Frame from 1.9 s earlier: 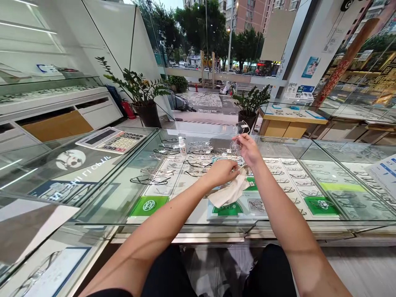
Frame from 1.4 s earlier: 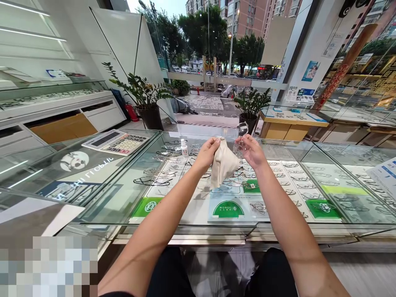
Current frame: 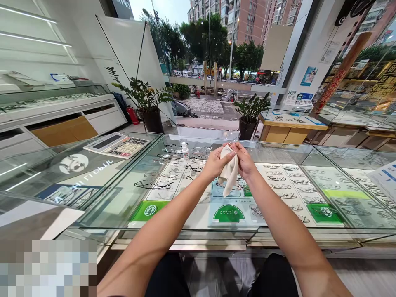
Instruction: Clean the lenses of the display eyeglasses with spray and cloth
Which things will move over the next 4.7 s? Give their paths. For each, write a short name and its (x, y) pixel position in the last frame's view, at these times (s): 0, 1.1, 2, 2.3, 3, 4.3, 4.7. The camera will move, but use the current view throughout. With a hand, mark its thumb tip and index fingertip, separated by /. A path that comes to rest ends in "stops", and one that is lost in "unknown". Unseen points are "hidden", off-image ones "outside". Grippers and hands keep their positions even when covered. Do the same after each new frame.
thin clear-rimmed eyeglasses: (230, 146) (225, 147) (222, 147) (224, 147) (222, 146) (245, 137) (230, 150)
beige cleaning cloth: (230, 168) (226, 161) (222, 161) (223, 160) (221, 162) (218, 163) (218, 153)
left hand: (236, 154)/(232, 153) (222, 142)/(223, 151) (221, 142)/(222, 150) (230, 152)/(226, 146) (225, 144)/(221, 148) (226, 146)/(220, 159) (232, 156)/(227, 137)
right hand: (233, 146)/(233, 148) (234, 146)/(234, 150) (227, 157)/(225, 158) (229, 154)/(228, 156) (224, 156)/(222, 157) (251, 140)/(250, 145) (238, 151)/(239, 157)

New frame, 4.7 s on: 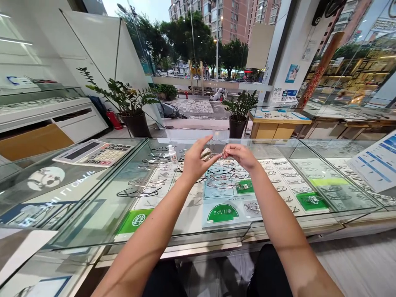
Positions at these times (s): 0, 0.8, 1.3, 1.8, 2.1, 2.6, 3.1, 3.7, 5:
thin clear-rimmed eyeglasses: (218, 150) (213, 97) stops
beige cleaning cloth: (206, 153) (175, 100) (169, 101) (168, 105) (171, 107) stops
left hand: (221, 156)/(214, 137) (203, 102)/(181, 78) (206, 103)/(183, 85) (203, 107)/(185, 90) stops
right hand: (226, 151)/(228, 156) (227, 112)/(237, 87) (230, 113)/(240, 90) (231, 113)/(242, 93) (231, 112)/(244, 92) (231, 113)/(244, 94) (230, 112)/(243, 95) stops

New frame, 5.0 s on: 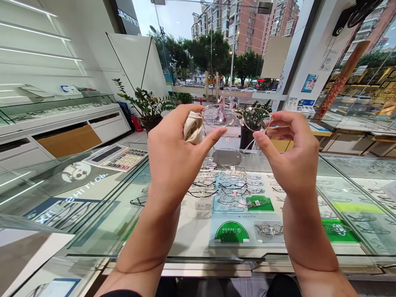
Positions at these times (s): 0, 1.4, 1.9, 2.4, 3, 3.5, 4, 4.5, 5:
thin clear-rimmed eyeglasses: (236, 117) (237, 118) (238, 115) (238, 115) (245, 114) (245, 114) (246, 117) (248, 120) (249, 123)
beige cleaning cloth: (194, 128) (194, 128) (196, 128) (195, 128) (200, 124) (205, 129) (209, 130) (206, 129) (205, 135)
left hand: (227, 128)/(208, 111) (228, 130)/(208, 111) (230, 136)/(212, 108) (232, 132)/(208, 104) (236, 133)/(214, 96) (234, 127)/(216, 91) (240, 132)/(222, 100) (241, 129)/(219, 104) (236, 124)/(210, 103)
right hand: (256, 134)/(268, 118) (255, 135)/(269, 117) (258, 133)/(272, 114) (259, 133)/(271, 113) (260, 130)/(277, 106) (288, 118)/(281, 109) (290, 115)/(282, 109) (287, 116)/(283, 113) (291, 119)/(274, 110)

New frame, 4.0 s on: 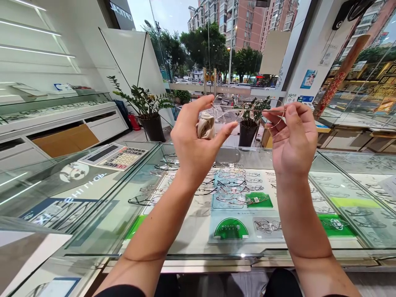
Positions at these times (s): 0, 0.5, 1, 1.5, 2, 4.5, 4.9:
thin clear-rimmed eyeglasses: (243, 111) (245, 115) (245, 118) (258, 120) (200, 136) (148, 190) (148, 190)
thin clear-rimmed eyeglasses: hidden hidden hidden hidden hidden (159, 155) (235, 164)
beige cleaning cloth: (205, 126) (202, 125) (200, 131) (233, 182) (214, 216) (206, 228) (201, 211)
left hand: (238, 128)/(218, 95) (238, 125)/(215, 98) (232, 120)/(206, 98) (236, 124)/(249, 133) (225, 238)/(228, 222) (236, 229)/(231, 218) (221, 205)/(217, 199)
right hand: (289, 110)/(280, 104) (286, 112)/(282, 108) (290, 114)/(273, 105) (251, 139)/(253, 135) (218, 147)/(221, 146) (167, 156)/(165, 158) (233, 165)/(234, 164)

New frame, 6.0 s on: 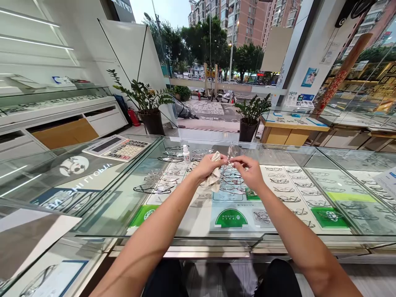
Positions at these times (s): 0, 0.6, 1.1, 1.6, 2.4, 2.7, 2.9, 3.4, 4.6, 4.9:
thin clear-rimmed eyeglasses: (230, 156) (233, 154) (227, 157) (233, 151) (234, 154) (257, 145) (259, 147) (266, 151) (257, 157) (256, 154)
beige cleaning cloth: (212, 174) (216, 172) (211, 156) (223, 167) (221, 164) (221, 162) (224, 164) (232, 204) (241, 203) (241, 203)
small white spray bottle: (186, 154) (186, 154) (186, 154) (186, 154) (186, 154) (186, 154) (186, 154) (186, 154) (185, 150) (196, 143)
left hand: (230, 162)/(227, 161) (231, 160)/(228, 159) (215, 152)/(218, 151) (229, 163)/(235, 158) (225, 159)/(230, 154) (227, 158)/(227, 157) (233, 163)/(232, 154) (247, 200)/(248, 189) (189, 153)/(188, 150) (204, 143)/(201, 138)
right hand: (235, 162)/(229, 162) (235, 161)/(235, 162) (237, 166)/(238, 168) (245, 156)/(245, 159) (243, 158)/(244, 159) (262, 148)/(262, 147) (267, 145)/(268, 146) (277, 148)/(276, 149) (265, 153)/(265, 153) (261, 153)/(261, 153)

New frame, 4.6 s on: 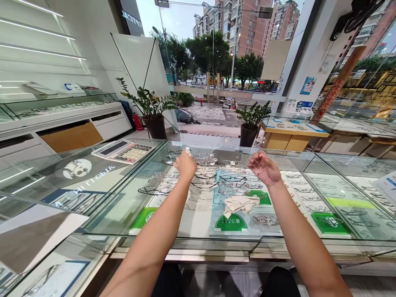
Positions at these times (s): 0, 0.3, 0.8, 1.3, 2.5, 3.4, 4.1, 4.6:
thin clear-rimmed eyeglasses: (256, 161) (254, 158) (234, 164) (233, 158) (234, 163) (246, 158) (257, 151) (256, 149)
small white spray bottle: (187, 154) (198, 147) (212, 159) (219, 162) (222, 163) (189, 157) stops
left hand: (191, 157)/(190, 154) (205, 147)/(203, 142) (206, 143)/(215, 162) (225, 157)/(222, 164) (228, 161)/(225, 163) (193, 160)/(189, 155) (219, 157)/(218, 161) (246, 208)/(247, 206)
right hand: (262, 157)/(262, 157) (258, 157)/(259, 157) (238, 164)/(238, 165) (231, 169)/(231, 170) (243, 161)/(242, 161) (245, 159)/(245, 160) (257, 153)/(257, 154) (256, 153)/(255, 154)

